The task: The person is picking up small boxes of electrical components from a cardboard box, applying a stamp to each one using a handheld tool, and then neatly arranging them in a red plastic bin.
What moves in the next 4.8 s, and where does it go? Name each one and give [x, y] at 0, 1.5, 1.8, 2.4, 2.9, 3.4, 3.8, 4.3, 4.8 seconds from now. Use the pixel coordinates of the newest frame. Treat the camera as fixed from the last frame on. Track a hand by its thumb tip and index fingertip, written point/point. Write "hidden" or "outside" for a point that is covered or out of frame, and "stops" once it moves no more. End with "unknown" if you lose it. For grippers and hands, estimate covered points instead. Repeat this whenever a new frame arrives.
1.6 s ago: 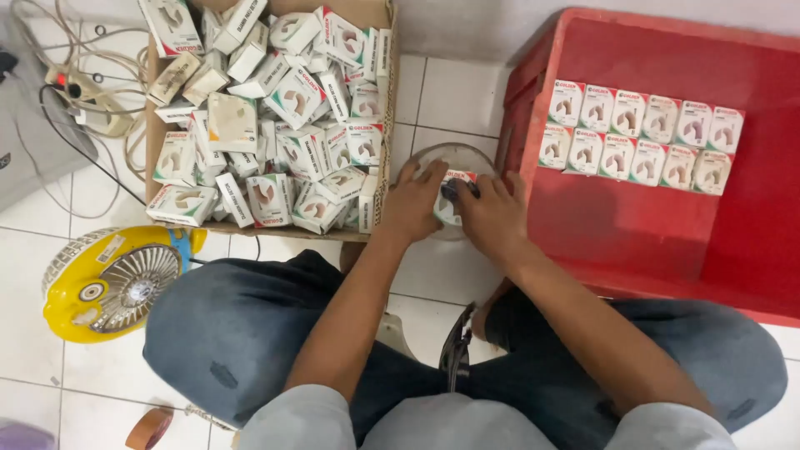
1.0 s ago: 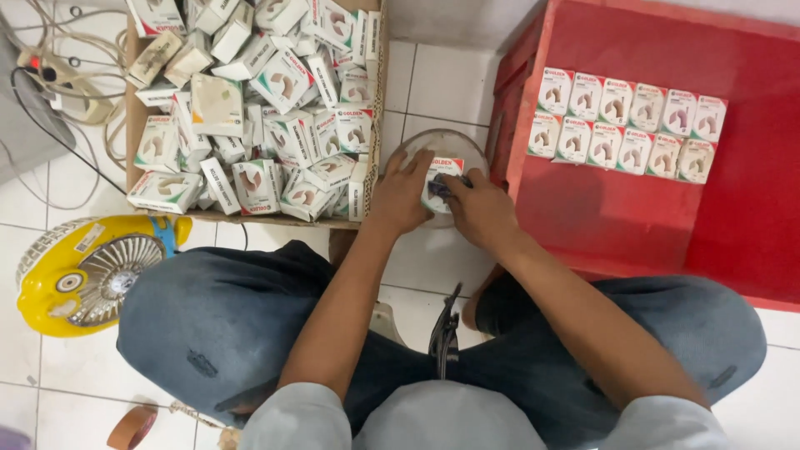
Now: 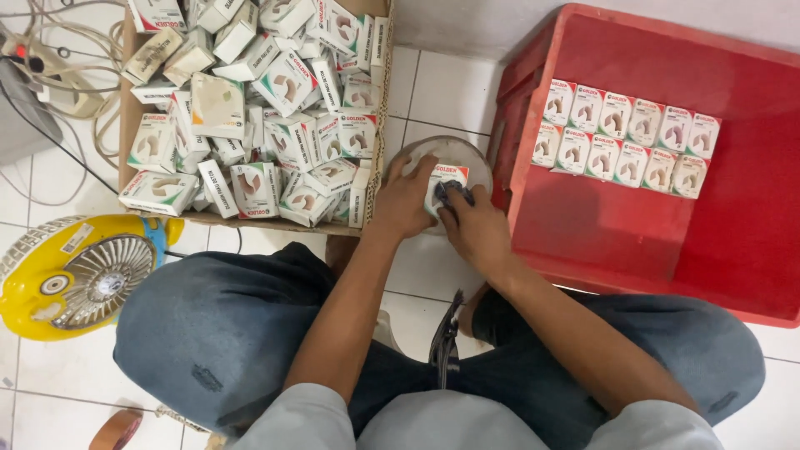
small dark wiping cloth: [451, 194] [457, 177] [448, 198] [447, 195] [456, 171] [449, 167] [445, 169] [448, 196] [446, 196]
left hand: [435, 223]/[435, 163] [434, 224]/[435, 164] [435, 223]/[435, 165] [435, 222]/[434, 163] [434, 223]/[429, 156] [435, 225]/[426, 151] [434, 225]/[421, 146] [435, 223]/[432, 157] [435, 220]/[433, 157]
right hand: [443, 210]/[448, 193] [456, 192]/[453, 178] [450, 215]/[444, 201] [447, 209]/[443, 197] [455, 186]/[451, 173] [452, 184]/[444, 166] [448, 187]/[437, 169] [453, 213]/[442, 196] [448, 214]/[439, 196]

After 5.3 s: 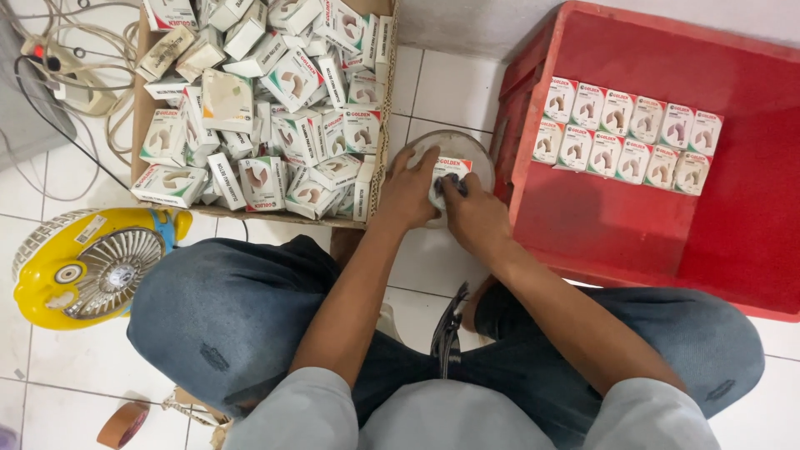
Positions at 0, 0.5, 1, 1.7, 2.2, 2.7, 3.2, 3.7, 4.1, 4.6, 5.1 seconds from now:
small dark wiping cloth: [450, 185] [455, 170] [445, 170] [444, 173] [445, 164] [462, 178] [453, 173] [443, 189] [451, 164] stops
left hand: [439, 215]/[436, 150] [438, 214]/[437, 152] [439, 216]/[432, 142] [437, 214]/[427, 139] [437, 216]/[426, 136] [438, 216]/[433, 141] [439, 216]/[435, 150] [435, 217]/[435, 150] [432, 216]/[437, 153] stops
right hand: [454, 201]/[445, 183] [456, 192]/[448, 169] [447, 188]/[435, 175] [446, 189]/[436, 180] [448, 178]/[436, 166] [466, 197]/[458, 177] [457, 191]/[445, 174] [446, 201]/[436, 191] [451, 180]/[440, 168] [454, 177]/[443, 165] [456, 187]/[444, 170]

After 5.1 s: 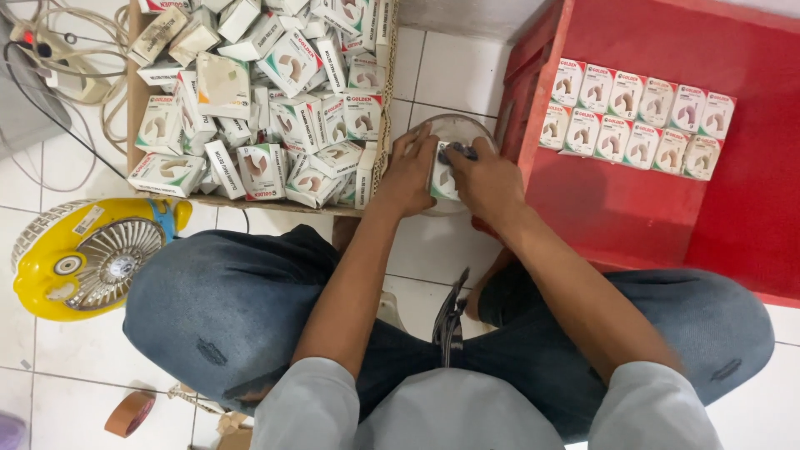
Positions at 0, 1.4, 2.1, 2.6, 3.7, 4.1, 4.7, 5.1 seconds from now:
small dark wiping cloth: [456, 153] [447, 186] [445, 183] [454, 153] [453, 187] [470, 157] [449, 168] [472, 156]
right hand: [459, 173]/[447, 156] [450, 198]/[438, 191] [452, 198]/[439, 188] [457, 169]/[444, 157] [460, 202]/[444, 191] [476, 179]/[462, 159] [452, 182]/[439, 171] [473, 175]/[465, 156]

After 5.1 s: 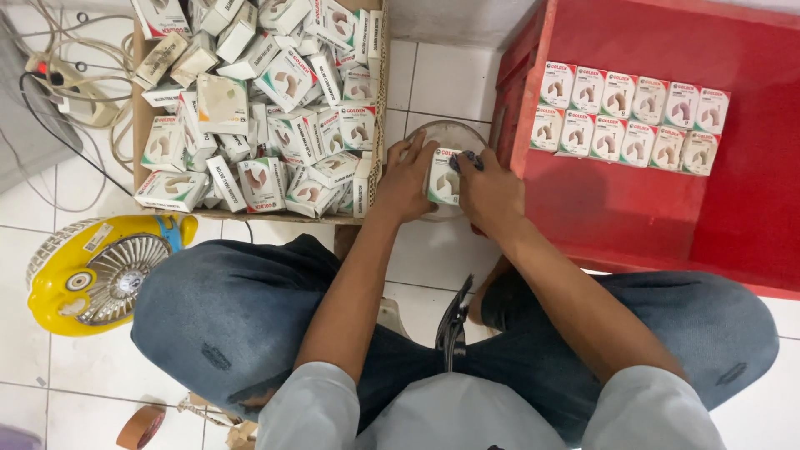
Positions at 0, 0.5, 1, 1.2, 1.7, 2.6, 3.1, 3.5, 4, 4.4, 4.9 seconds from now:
small dark wiping cloth: [465, 160] [469, 160] [451, 191] [456, 170] [447, 182] [448, 160] [448, 155] [469, 166] [469, 155] [442, 181] [445, 161]
right hand: [467, 179]/[458, 160] [470, 178]/[463, 158] [450, 209]/[444, 190] [460, 190]/[451, 170] [452, 198]/[441, 183] [452, 176]/[442, 160] [448, 171]/[439, 155] [468, 184]/[468, 162] [470, 175]/[468, 152] [446, 195]/[437, 177] [448, 179]/[439, 161]

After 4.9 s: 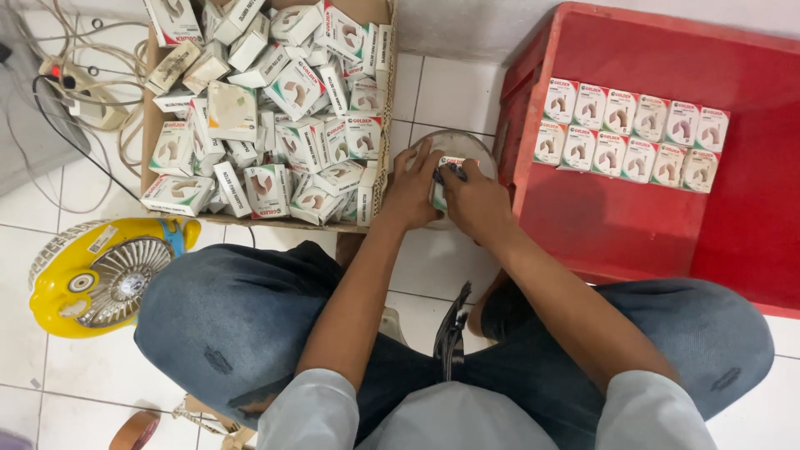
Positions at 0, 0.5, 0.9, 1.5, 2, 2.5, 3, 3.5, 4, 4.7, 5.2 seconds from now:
small dark wiping cloth: [449, 172] [446, 179] [450, 164] [458, 159] [470, 176] [448, 198] [473, 196] [463, 175] [464, 166] [455, 166] [437, 177]
left hand: [439, 216]/[441, 155] [439, 211]/[437, 156] [442, 215]/[438, 152] [442, 214]/[440, 155] [444, 215]/[441, 154] [441, 216]/[439, 157] [442, 215]/[441, 156] [426, 206]/[429, 153] [433, 217]/[429, 151] [428, 213]/[431, 150] [422, 209]/[423, 149]
right hand: [452, 190]/[443, 172] [447, 197]/[439, 178] [450, 180]/[443, 163] [458, 172]/[451, 156] [473, 196]/[467, 172] [451, 209]/[440, 196] [480, 209]/[466, 199] [467, 191]/[456, 175] [467, 183]/[455, 166] [458, 178]/[452, 167] [442, 189]/[436, 177]

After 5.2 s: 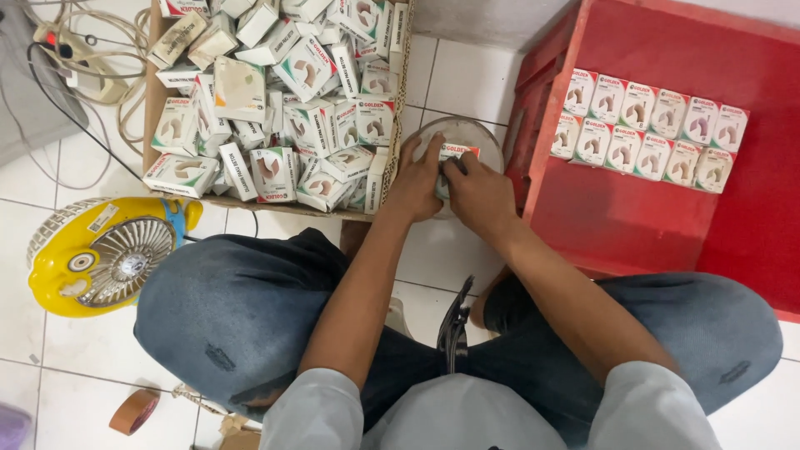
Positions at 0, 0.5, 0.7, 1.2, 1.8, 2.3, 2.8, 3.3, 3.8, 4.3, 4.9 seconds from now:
small dark wiping cloth: [450, 167] [448, 177] [451, 159] [446, 167] [452, 153] [477, 159] [481, 153] [473, 176] [479, 165] [453, 191] [449, 182]
right hand: [455, 180]/[450, 167] [448, 190]/[445, 180] [453, 172]/[447, 161] [448, 180]/[441, 166] [449, 163]/[442, 152] [479, 175]/[473, 158] [481, 168]/[475, 152] [475, 188]/[469, 171] [477, 182]/[472, 165] [454, 204]/[449, 188] [452, 192]/[444, 185]

